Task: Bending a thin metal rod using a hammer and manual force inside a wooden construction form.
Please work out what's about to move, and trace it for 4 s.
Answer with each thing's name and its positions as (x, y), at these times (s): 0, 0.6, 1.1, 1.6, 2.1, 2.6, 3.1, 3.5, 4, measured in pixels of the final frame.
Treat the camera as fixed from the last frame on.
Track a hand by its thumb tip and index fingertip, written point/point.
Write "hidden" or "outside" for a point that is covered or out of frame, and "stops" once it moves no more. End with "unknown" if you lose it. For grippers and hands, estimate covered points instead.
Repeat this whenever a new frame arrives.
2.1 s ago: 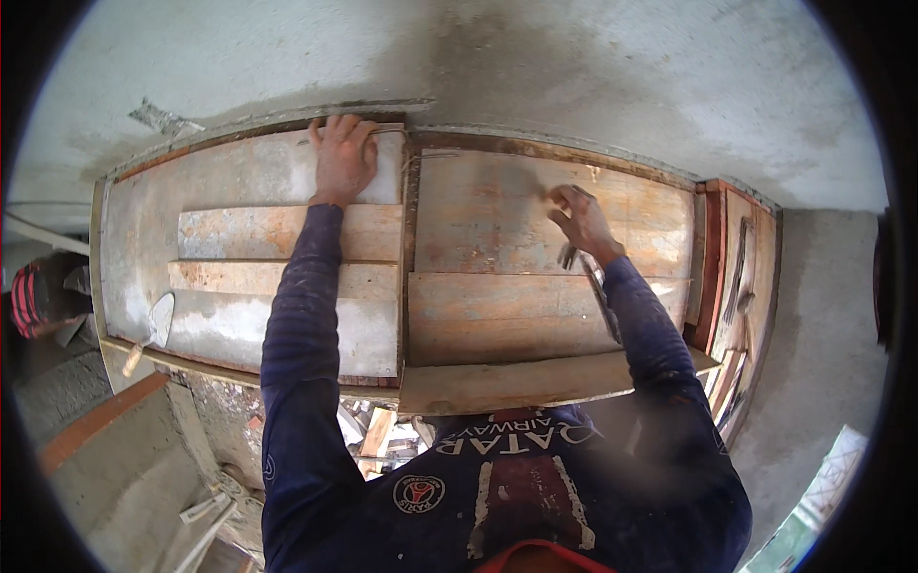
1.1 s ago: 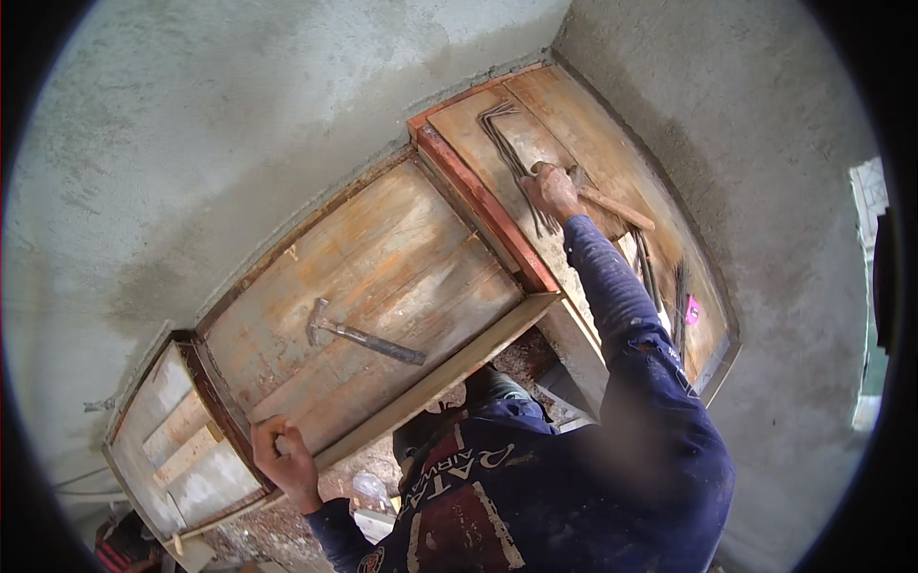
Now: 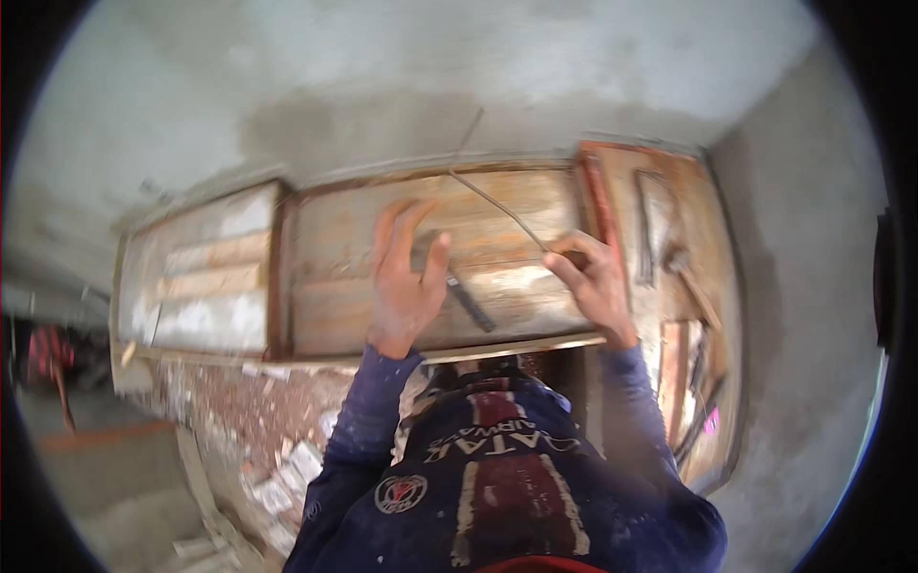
thin bent metal rod: (499, 205) (369, 252) (288, 276) (260, 309) (286, 333) (265, 344) (258, 351) (249, 348) (244, 352)
left hand: (449, 231)/(439, 207) (366, 286)/(369, 281) (318, 313)/(322, 305) (260, 309)/(265, 305) (275, 335)/(276, 332) (266, 335)/(264, 331) (259, 341)/(259, 348) (257, 342)/(251, 348) (258, 348)/(251, 350)
right hand: (548, 257)/(555, 258) (403, 241)/(398, 223) (348, 332)/(341, 321) (310, 330)/(310, 325) (320, 328)/(323, 330) (313, 340)/(316, 337) (324, 337)/(324, 334) (316, 336)/(320, 338) (309, 339)/(312, 341)

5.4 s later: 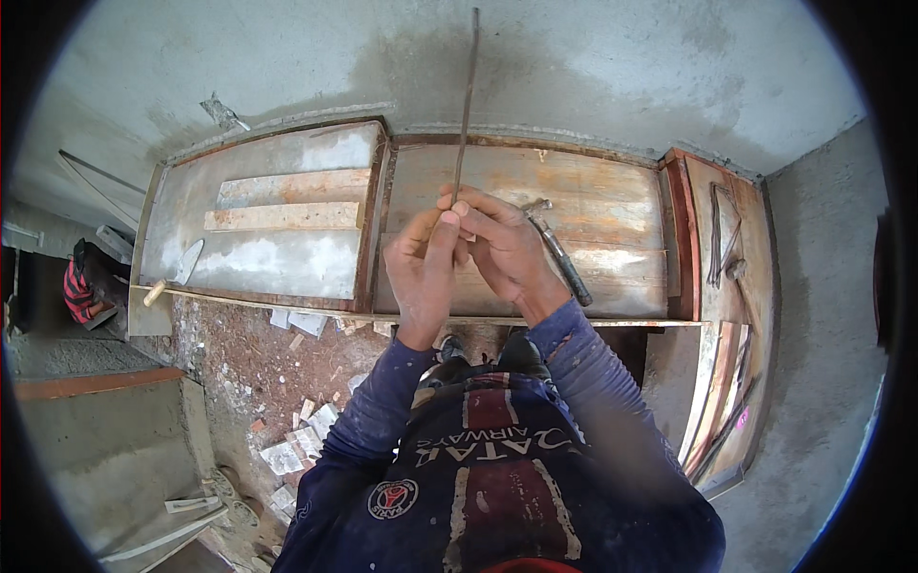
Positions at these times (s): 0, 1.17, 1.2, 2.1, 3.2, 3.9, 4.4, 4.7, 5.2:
claw hammer with dark grip: (558, 254) (599, 244) (603, 242) (630, 271) (639, 290) (635, 304) (635, 303) (633, 286) (632, 296)
thin bent metal rod: (458, 179) (504, 212) (507, 214) (536, 236) (553, 250) (551, 263) (552, 263) (558, 248) (555, 251)
left hand: (444, 217)/(458, 223) (501, 221)/(491, 224) (502, 222)/(491, 223) (536, 243)/(528, 239) (548, 251)/(531, 254) (544, 263)/(528, 272) (547, 265)/(528, 273) (541, 251)/(533, 253) (534, 258)/(524, 249)
right hand: (462, 210)/(444, 206) (570, 217)/(563, 223) (574, 212)/(567, 223) (611, 278)/(588, 266) (626, 281)/(623, 286) (632, 305)/(617, 297) (632, 307)/(616, 297) (646, 289)/(609, 280) (626, 306)/(608, 301)

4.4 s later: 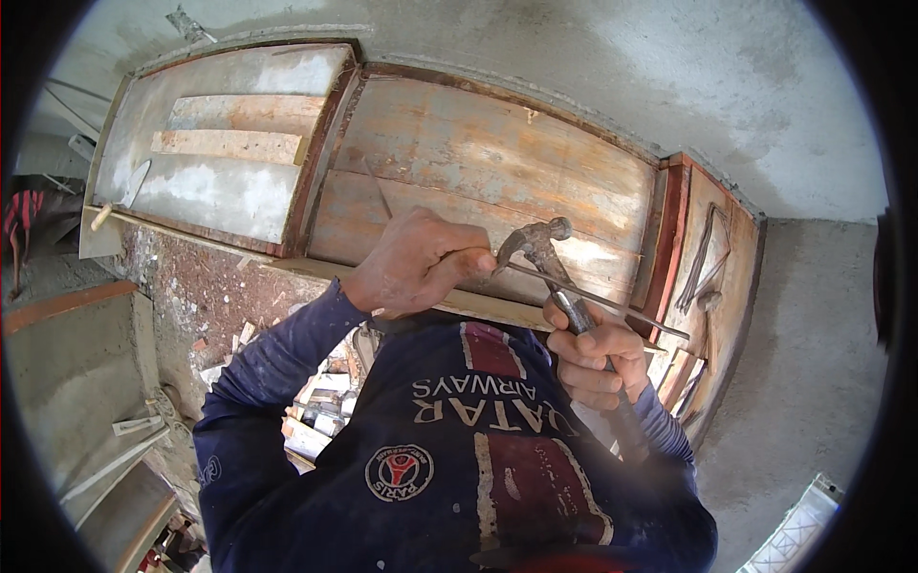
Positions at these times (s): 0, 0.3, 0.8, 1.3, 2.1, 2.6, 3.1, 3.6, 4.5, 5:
claw hammer with dark grip: (588, 329) (591, 311) (588, 317) (577, 331) (566, 336) (544, 344) (546, 335) (544, 326) (541, 261) (543, 250)
thin bent metal rod: (499, 261) (510, 247) (505, 248) (507, 262) (488, 256) (464, 265) (466, 258) (469, 254) (468, 160) (478, 148)
left hand: (491, 262)/(467, 264) (487, 245)/(476, 245) (477, 250)/(467, 237) (478, 260)/(465, 249) (474, 288)/(452, 244) (452, 293)/(429, 259) (456, 275)/(442, 250) (456, 266)/(450, 246) (467, 170)/(458, 174) (488, 158)/(483, 159)
right hand: (581, 341)/(566, 323) (604, 329)/(564, 300) (574, 338)/(557, 318) (553, 386)/(576, 367) (557, 397)/(565, 368) (547, 393)/(546, 371) (552, 378)/(546, 359) (556, 362)/(547, 350) (541, 273)/(545, 271) (540, 259)/(537, 252)

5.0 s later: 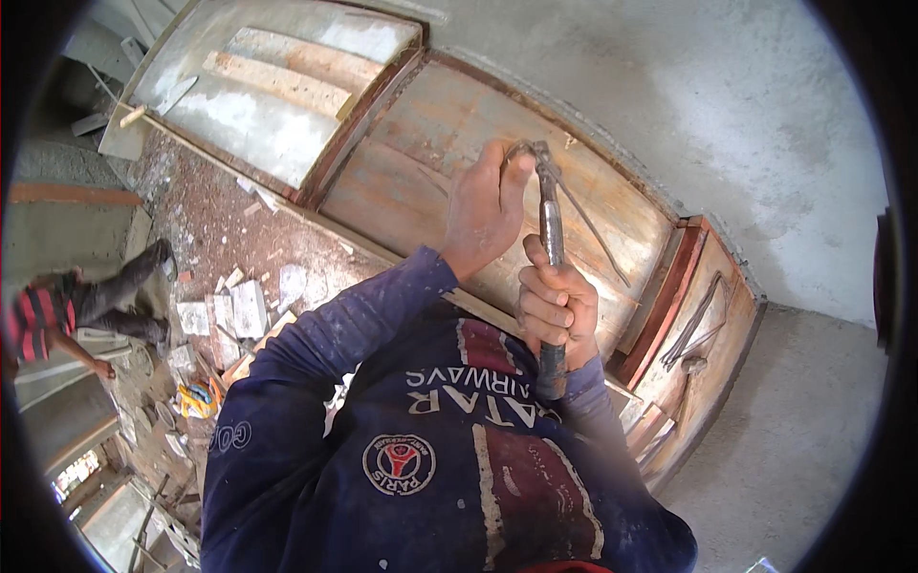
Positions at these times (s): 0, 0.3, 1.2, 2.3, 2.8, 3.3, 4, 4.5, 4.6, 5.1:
claw hammer with dark grip: (552, 258) (579, 268) (581, 241) (574, 237) stops
thin bent metal rod: (516, 146) (531, 165) (519, 167) (501, 152) (450, 125) (453, 158) (333, 173) (323, 176) (322, 175) (322, 164)
left hand: (524, 156)/(518, 159) (520, 187)/(522, 178) (504, 186)/(515, 166) (433, 79)/(422, 131) (371, 48)/(364, 100) (447, 192)/(433, 163) (305, 163)/(312, 160) (291, 162)/(298, 160) (292, 165)/(298, 159) (293, 155)/(295, 149)
right hand: (548, 263)/(547, 256) (576, 273)/(565, 262) (568, 237)/(568, 242) (539, 157)/(530, 201) (496, 138)/(486, 191) (462, 139)/(445, 146) (368, 200)/(369, 194) (357, 200)/(363, 191) (359, 206)/(365, 193) (357, 196)/(363, 183)

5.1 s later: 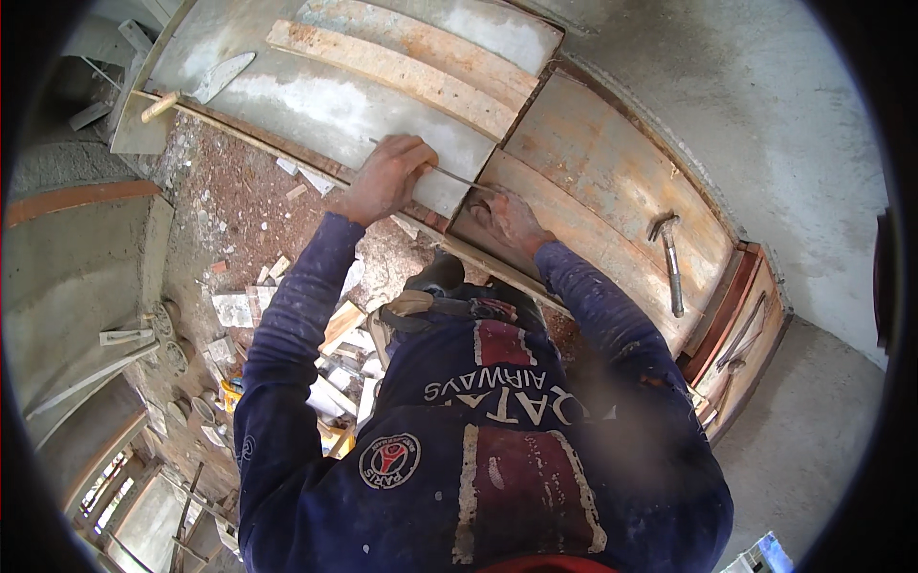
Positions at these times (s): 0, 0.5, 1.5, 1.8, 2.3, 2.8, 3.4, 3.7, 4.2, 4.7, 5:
thin bent metal rod: (448, 175) (483, 309) (508, 259) (454, 191) (441, 179) (427, 168) (428, 171) (424, 168) (423, 169) (417, 174) (430, 178)
left hand: (425, 167)/(430, 162) (486, 300)/(457, 264) (479, 254)/(465, 239) (430, 178)/(436, 174) (410, 170)/(418, 160) (371, 148)/(378, 138) (373, 144)/(376, 140) (371, 143)/(375, 139) (373, 146)/(377, 142) (370, 154)/(376, 136) (383, 169)/(392, 151)
right hand: (477, 208)/(481, 192) (539, 289)/(537, 280) (558, 246)/(551, 231) (476, 223)/(480, 208) (473, 218)/(478, 202) (494, 231)/(495, 215) (495, 227)/(498, 216) (495, 225)/(497, 215) (496, 223)/(499, 214) (501, 225)/(503, 214) (583, 254)/(586, 245)

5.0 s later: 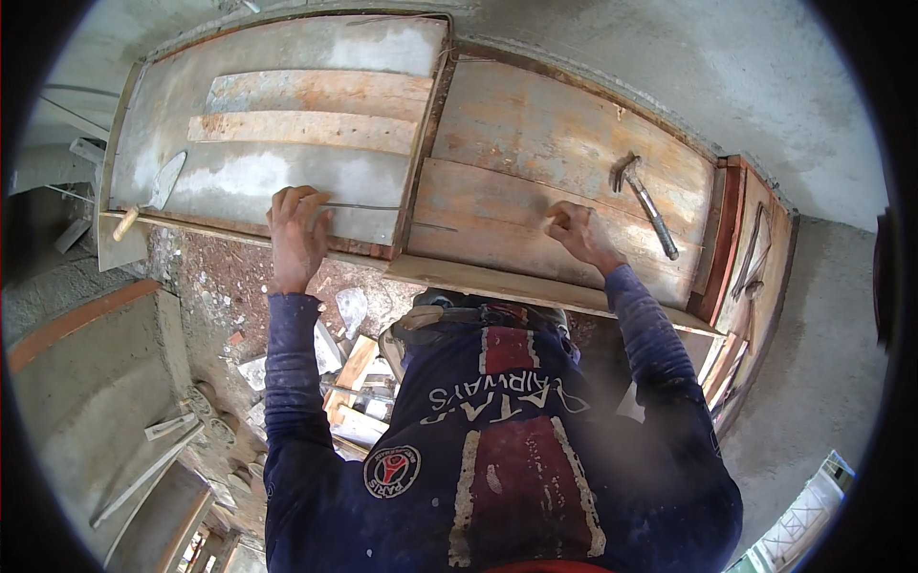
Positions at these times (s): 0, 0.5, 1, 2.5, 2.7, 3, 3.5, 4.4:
wavy bent metal rod: hidden hidden (743, 253) (576, 172) (564, 176) (551, 169) stops
left hand: (324, 214)/(325, 195) (347, 212)/(347, 207) (405, 203)/(405, 199) (564, 219)/(567, 212) (567, 222)/(569, 211) (558, 190)/(548, 183) (544, 173)/(540, 174) (548, 175)/(540, 171)
right hand: (551, 229)/(553, 218) (683, 231)/(685, 227) (734, 246)/(738, 245) (607, 182)/(607, 168) (597, 229)/(588, 225) (592, 221)/(588, 217) (580, 206)/(578, 204) (594, 217)/(589, 196)

